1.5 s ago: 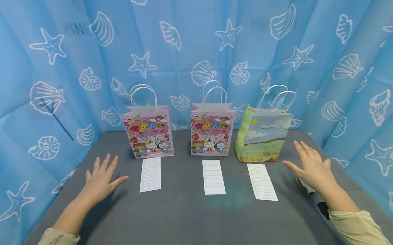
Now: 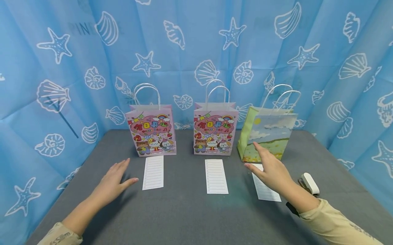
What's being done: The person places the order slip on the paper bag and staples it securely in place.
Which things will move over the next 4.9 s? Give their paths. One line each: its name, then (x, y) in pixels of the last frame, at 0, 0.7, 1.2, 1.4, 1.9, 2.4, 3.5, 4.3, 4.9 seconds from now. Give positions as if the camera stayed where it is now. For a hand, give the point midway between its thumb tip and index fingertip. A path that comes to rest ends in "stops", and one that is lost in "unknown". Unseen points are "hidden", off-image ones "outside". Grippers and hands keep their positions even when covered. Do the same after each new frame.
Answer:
left hand: (137, 169) (141, 171) (142, 171) (142, 171) (143, 169) (145, 168) (148, 164) (150, 165) (152, 165)
right hand: (252, 153) (228, 157) (214, 159) (208, 160) (196, 161) (186, 163) (168, 162) (165, 162) (164, 163)

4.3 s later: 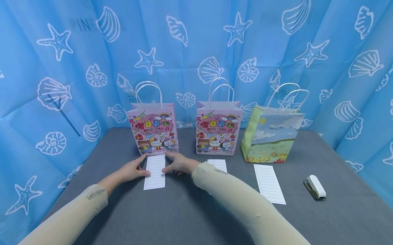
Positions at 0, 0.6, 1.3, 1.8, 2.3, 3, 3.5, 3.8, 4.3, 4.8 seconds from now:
white lined order slip: (155, 171) (155, 171) (155, 171) (155, 171) (155, 168) (156, 163) (156, 153) (156, 150) (155, 146) (154, 143)
left hand: (151, 164) (153, 164) (155, 166) (153, 157) (152, 156) (152, 151) (150, 143) (150, 139) (149, 133) (146, 126)
right hand: (167, 161) (166, 163) (166, 164) (165, 165) (169, 156) (168, 147) (169, 138) (168, 134) (165, 130) (163, 125)

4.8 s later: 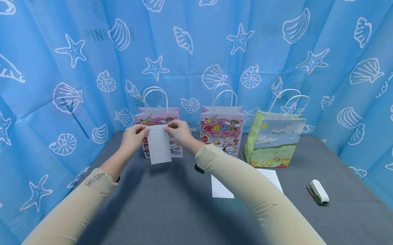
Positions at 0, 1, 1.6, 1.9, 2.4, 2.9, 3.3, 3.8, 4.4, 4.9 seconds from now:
white lined order slip: (160, 144) (160, 133) (158, 131) (160, 131) (160, 132) (160, 133) (161, 136) stops
pink cartoon paper bag: (159, 134) (159, 134) (159, 134) (159, 134) (161, 135) (162, 137) (163, 142) stops
left hand: (152, 129) (152, 120) (145, 108) (151, 109) (157, 114) (157, 118) (158, 121) stops
right hand: (169, 128) (167, 120) (166, 118) (167, 118) (168, 118) (172, 112) (172, 118) (172, 119) stops

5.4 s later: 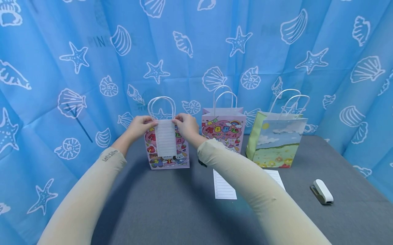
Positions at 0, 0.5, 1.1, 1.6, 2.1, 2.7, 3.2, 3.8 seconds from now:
right hand: (176, 120) (181, 115) (198, 109) (220, 112) (238, 115) (262, 122) (281, 127) (302, 134)

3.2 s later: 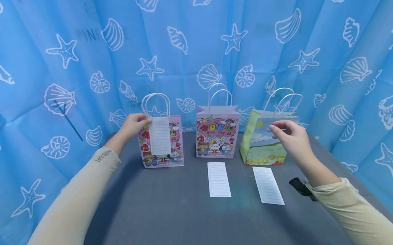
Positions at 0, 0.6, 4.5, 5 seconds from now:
right hand: (275, 126) (295, 132) unknown

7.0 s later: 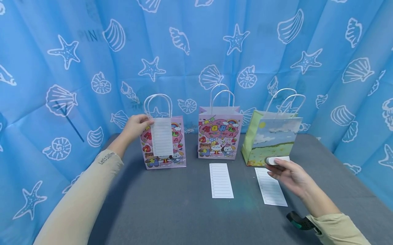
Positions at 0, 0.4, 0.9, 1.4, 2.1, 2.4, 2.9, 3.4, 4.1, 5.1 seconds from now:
white stapler: (278, 163) (271, 162) (263, 160) (257, 158) (246, 154) (239, 150) (229, 147) (220, 141) (206, 135) (183, 119)
right hand: (278, 160) (271, 158) (262, 156) (256, 154) (245, 149) (237, 145) (228, 142) (221, 138) (206, 133) (182, 120)

